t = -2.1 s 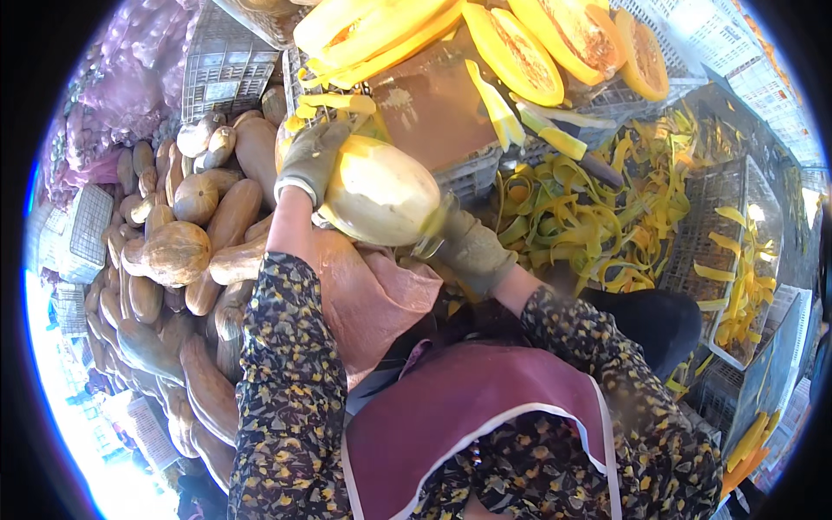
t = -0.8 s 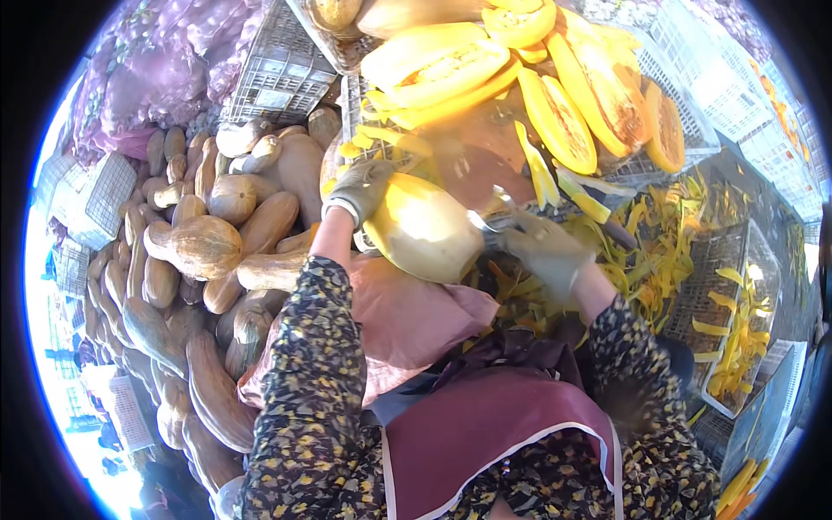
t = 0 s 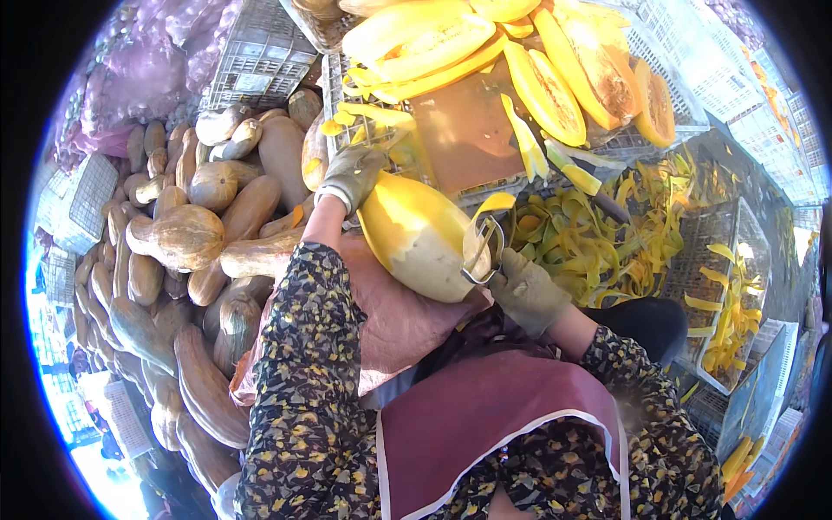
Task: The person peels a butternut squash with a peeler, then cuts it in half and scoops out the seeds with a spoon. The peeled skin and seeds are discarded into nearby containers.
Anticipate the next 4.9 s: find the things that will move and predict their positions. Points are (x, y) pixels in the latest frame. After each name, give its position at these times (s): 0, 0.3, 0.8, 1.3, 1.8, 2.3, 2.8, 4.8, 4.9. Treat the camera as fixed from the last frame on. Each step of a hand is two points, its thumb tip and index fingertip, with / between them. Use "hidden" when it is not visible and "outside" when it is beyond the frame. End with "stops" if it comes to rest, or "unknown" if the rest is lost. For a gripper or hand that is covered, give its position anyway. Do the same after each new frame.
whole butternut squash: (419, 235) (386, 197) (394, 206) (396, 209) (397, 210) (399, 208) (398, 205) (388, 213) (388, 212)
metal peeler: (482, 251) (435, 202) (399, 161) (449, 184) (472, 235) (480, 256) (491, 278) (457, 191) (454, 191)
left hand: (380, 157)/(378, 157) (375, 137)/(378, 133) (360, 154)/(367, 144) (360, 159)/(370, 153) (359, 156)/(371, 151) (361, 159)/(369, 150) (364, 147)/(372, 141) (360, 159)/(367, 145) (362, 152)/(370, 142)
right hand: (486, 278)/(491, 268) (449, 228)/(446, 221) (445, 185)/(430, 176) (454, 212)/(462, 204) (485, 267)/(480, 242) (484, 284)/(492, 266) (497, 284)/(501, 276) (440, 237)/(434, 213) (441, 239)/(435, 214)

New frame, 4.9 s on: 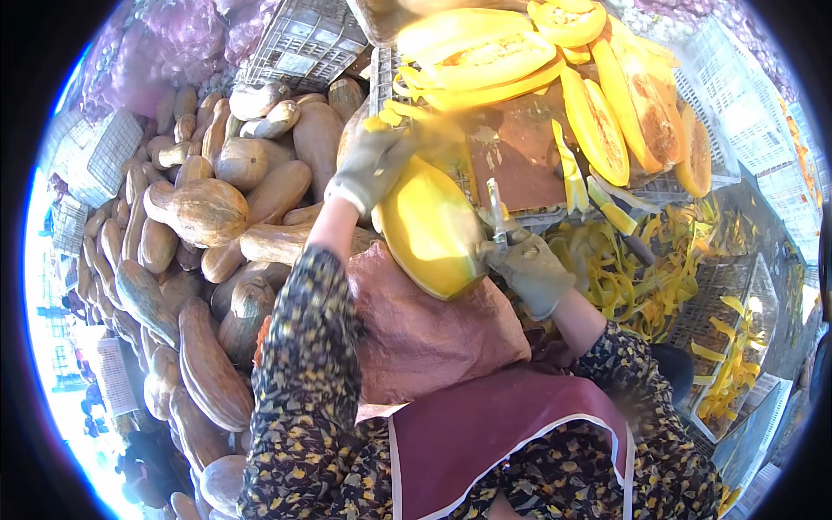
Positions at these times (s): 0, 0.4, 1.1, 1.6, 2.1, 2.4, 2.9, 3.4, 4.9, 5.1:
whole butternut squash: (426, 224) (436, 230) (443, 229) (451, 230) (449, 229) (450, 224) (441, 229) (438, 228) stops
metal peeler: (497, 213) (435, 167) (444, 192) (431, 181) (420, 198) (549, 307) (477, 233) (450, 227) (468, 272) (541, 295)
right hand: (478, 260)/(473, 233) (475, 188)/(478, 188) (487, 224)/(496, 214) (493, 217)/(493, 209) (513, 243)/(491, 227) (567, 313)/(565, 298) (514, 263)/(516, 249) (489, 260)/(485, 237) (506, 305)/(514, 289) (530, 305)/(539, 296)

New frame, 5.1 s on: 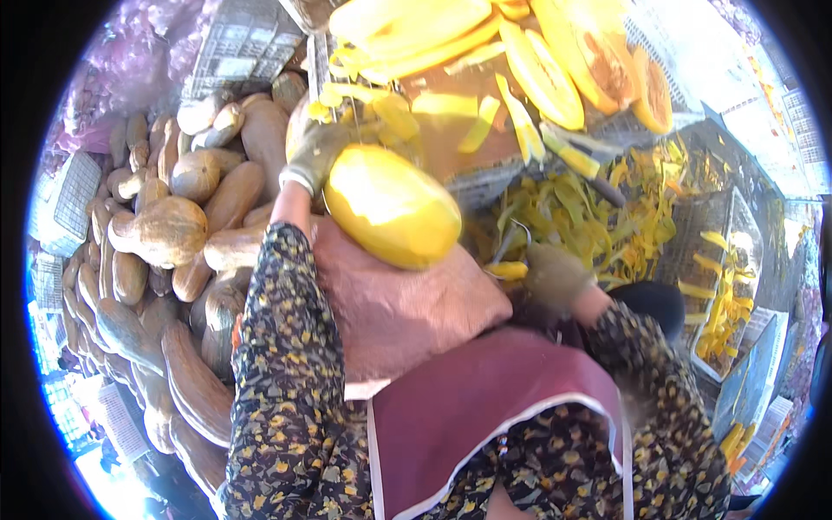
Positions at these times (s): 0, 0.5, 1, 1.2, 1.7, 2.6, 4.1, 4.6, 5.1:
metal peeler: (510, 251) (442, 179) (461, 207) (402, 187) (419, 186) (461, 189) (408, 174) (431, 187) (408, 157)
left hand: (342, 142)/(352, 135) (338, 154)/(345, 145) (340, 151)/(347, 144) (341, 153)/(347, 146) (343, 161)/(348, 146) (340, 161)/(348, 141) (355, 146)/(372, 136) stops
right hand: (499, 263)/(508, 252) (468, 209)/(462, 201) (492, 229)/(472, 215) (448, 223)/(447, 206) (462, 227)/(444, 210) (431, 194)/(430, 170) (464, 201)/(458, 193) (477, 230)/(470, 210) (475, 184)/(454, 175)

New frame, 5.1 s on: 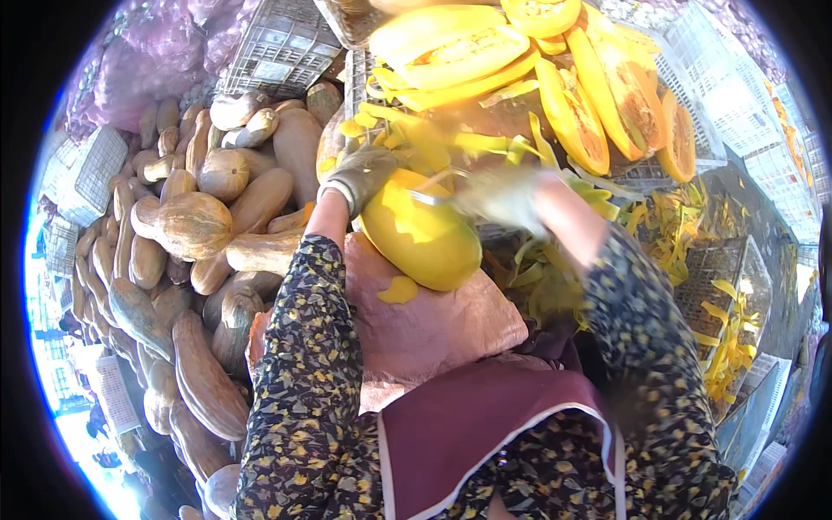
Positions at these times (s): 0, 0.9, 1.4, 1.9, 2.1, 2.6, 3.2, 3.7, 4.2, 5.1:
whole butternut squash: (417, 226) (426, 225) (428, 222) (417, 230) (416, 218) (423, 220) (421, 222) (401, 204) (416, 209) (424, 208)
metal peeler: (437, 190) (512, 254) (498, 249) (493, 239) (486, 174) (507, 258) (523, 280) (467, 186) (445, 206) (458, 210)
left hand: (385, 165)/(400, 157) (390, 160)/(387, 161) (399, 157)/(396, 157) (367, 174)/(375, 162) (377, 163)/(386, 155) (397, 156)/(395, 150) (377, 165)/(374, 166) (377, 152)/(389, 137) (398, 152)/(408, 148) (404, 146)/(411, 143)
right hand: (499, 224)/(479, 212) (525, 280)/(519, 266) (517, 276)/(523, 270) (478, 251)/(484, 235) (463, 214)/(459, 205) (506, 295)/(522, 290) (530, 289)/(531, 279) (442, 220)/(442, 202) (457, 240)/(463, 230) (488, 239)/(492, 230)

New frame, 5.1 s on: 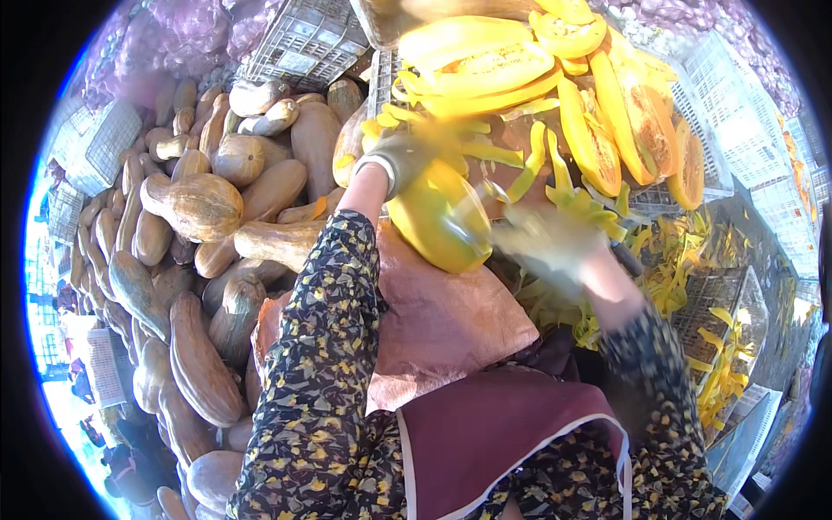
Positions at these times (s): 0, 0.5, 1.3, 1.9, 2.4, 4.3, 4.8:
whole butternut squash: (437, 213) (439, 212) (439, 213) (444, 209) (438, 208) (402, 232) (395, 235)
metal peeler: (473, 218) (509, 249) (466, 213) (503, 254) (525, 265) (426, 226) (433, 226)
left hand: (424, 151)/(430, 148) (428, 153)/(429, 150) (431, 157)/(429, 153) (427, 157)/(431, 149) (418, 155)/(422, 149) (378, 176)/(391, 169) (364, 179)/(381, 169)
right hand: (500, 249)/(503, 240) (523, 273)/(522, 254) (493, 248)/(504, 241) (508, 286)/(521, 271) (526, 281)/(528, 268) (463, 259)/(461, 247) (481, 267)/(448, 247)

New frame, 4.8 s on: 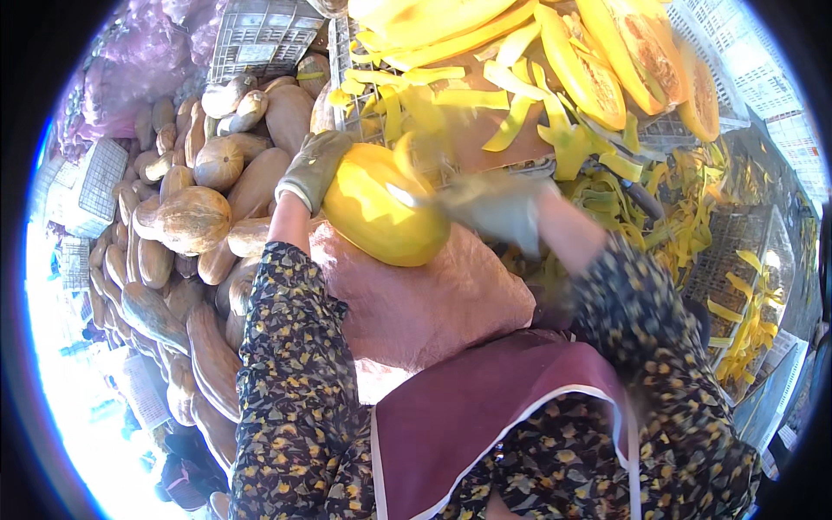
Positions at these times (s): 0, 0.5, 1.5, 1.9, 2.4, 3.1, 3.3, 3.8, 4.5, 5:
whole butternut squash: (383, 204) (377, 204) (376, 211) (403, 176) (402, 179) (406, 178) (407, 177) (392, 180) (413, 169) (422, 156)
metal peeler: (416, 190) (480, 274) (475, 269) (453, 130) (391, 99) (380, 108) (458, 249) (420, 163) (470, 203) (447, 87)
left hand: (338, 153)/(355, 139) (337, 159)/(352, 142) (334, 164)/(350, 145) (362, 189)/(362, 152) (356, 214)/(395, 187) (367, 211)/(405, 178) (368, 212)/(403, 176) (363, 218)/(398, 188) (366, 216)/(415, 178) (378, 194)/(420, 167)
right hand: (476, 227)/(436, 210) (479, 272)/(472, 250) (468, 250)/(459, 214) (435, 166)/(435, 167) (410, 102)/(421, 113) (409, 151)/(426, 138) (451, 274)/(473, 264) (436, 201)/(452, 203) (468, 245)/(472, 233) (445, 136)/(453, 124)

